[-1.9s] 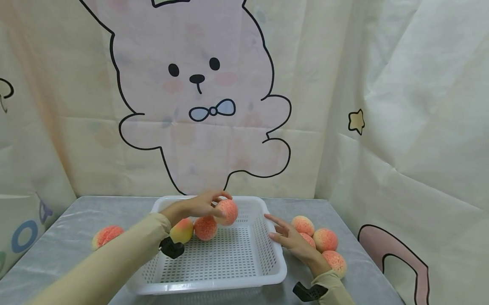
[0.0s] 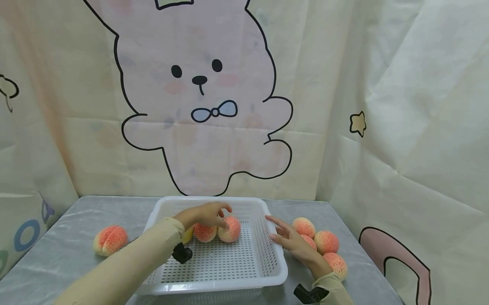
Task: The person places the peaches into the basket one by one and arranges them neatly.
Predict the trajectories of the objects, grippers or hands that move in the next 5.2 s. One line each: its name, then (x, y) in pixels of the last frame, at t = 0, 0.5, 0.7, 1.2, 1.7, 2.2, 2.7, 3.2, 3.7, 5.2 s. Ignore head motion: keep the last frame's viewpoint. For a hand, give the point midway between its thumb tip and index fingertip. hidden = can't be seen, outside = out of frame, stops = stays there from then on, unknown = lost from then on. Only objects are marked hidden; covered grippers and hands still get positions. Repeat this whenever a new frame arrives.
left hand: (233, 221) (232, 215) (232, 211) (229, 204) (217, 200) (197, 195) (177, 195) (158, 196) (136, 200) (111, 232)

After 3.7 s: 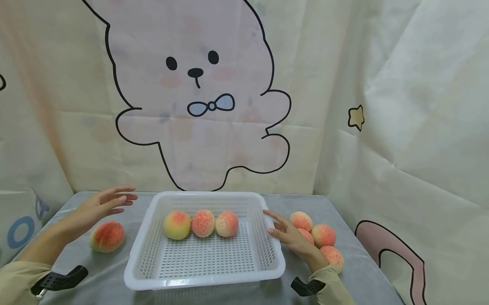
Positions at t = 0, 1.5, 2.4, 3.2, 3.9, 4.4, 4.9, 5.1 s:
large grooved peach: (107, 237) (108, 236) (107, 222) (115, 213) (129, 206) (143, 206) (157, 212) (161, 213)
left hand: (132, 196) (108, 229) (108, 214) (115, 206) (129, 200) (143, 203) (159, 208) (164, 210)

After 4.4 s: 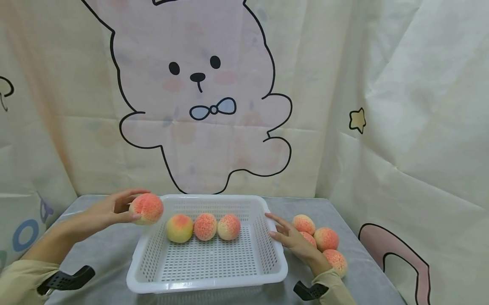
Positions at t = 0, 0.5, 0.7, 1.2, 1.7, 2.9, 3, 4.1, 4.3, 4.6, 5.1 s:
large grooved peach: (146, 208) (160, 214) (164, 215) (175, 223) (180, 232) (174, 246) (173, 249) stops
left hand: (146, 205) (162, 210) (167, 213) (179, 222) (187, 230) (177, 248) (176, 249) (188, 227) (186, 219) (178, 207) (162, 199)

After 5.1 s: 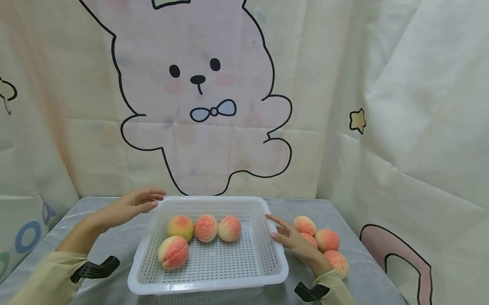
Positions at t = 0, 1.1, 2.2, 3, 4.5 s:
left hand: (163, 200) (154, 212) (157, 221) stops
right hand: (271, 225) (271, 226) (271, 226) (277, 222) (339, 215)

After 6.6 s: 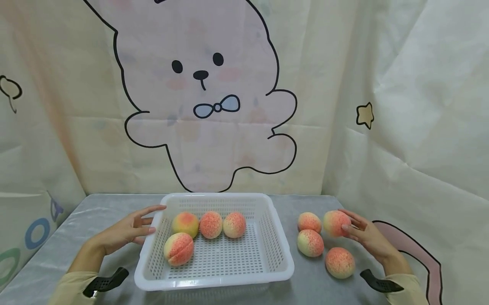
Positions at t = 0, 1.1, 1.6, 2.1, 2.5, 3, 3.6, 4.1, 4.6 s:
round pink peach: (336, 224) (304, 211) (285, 212) (267, 215) (252, 219) (235, 225) (215, 234) (212, 242) (208, 247)
right hand: (345, 220) (312, 207) (291, 209) (272, 212) (256, 216) (238, 222) (218, 230) (214, 239) (210, 246)

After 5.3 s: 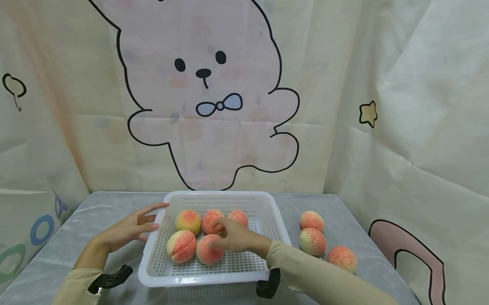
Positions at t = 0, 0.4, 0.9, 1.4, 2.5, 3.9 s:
right hand: (213, 240) (222, 226) (246, 215) (283, 211) (343, 230) (349, 252)

